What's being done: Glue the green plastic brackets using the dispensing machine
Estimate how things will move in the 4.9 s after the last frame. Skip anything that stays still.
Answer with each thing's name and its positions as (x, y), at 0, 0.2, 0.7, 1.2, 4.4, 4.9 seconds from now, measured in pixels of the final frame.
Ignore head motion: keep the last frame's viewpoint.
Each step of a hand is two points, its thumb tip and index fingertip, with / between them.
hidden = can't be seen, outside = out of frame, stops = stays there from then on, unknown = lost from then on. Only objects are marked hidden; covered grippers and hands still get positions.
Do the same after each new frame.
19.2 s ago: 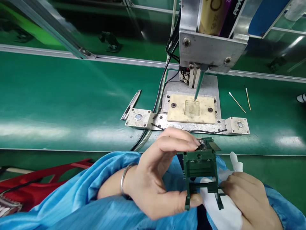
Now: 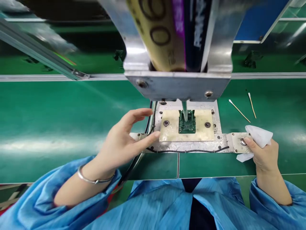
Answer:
green plastic bracket: (187, 122) (187, 122) (183, 139) (169, 213) hidden hidden
white wiping cloth: (257, 139) (257, 139) (257, 139) (222, 210) (260, 131) (257, 129)
right hand: (243, 138)/(248, 134) (244, 138)/(248, 134) (243, 137)/(248, 135) outside/(229, 216) (253, 128)/(252, 125) (253, 126)/(250, 124)

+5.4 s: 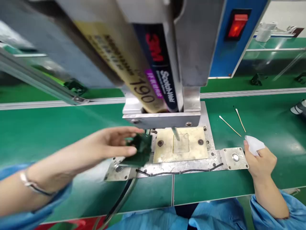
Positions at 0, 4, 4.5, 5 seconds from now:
green plastic bracket: (139, 149) hidden (184, 142) (184, 142)
white wiping cloth: (254, 145) (240, 144) (250, 151) (251, 151)
right hand: (246, 142)/(247, 146) (225, 147)/(230, 137) (236, 151)/(240, 145) (239, 152)/(244, 148)

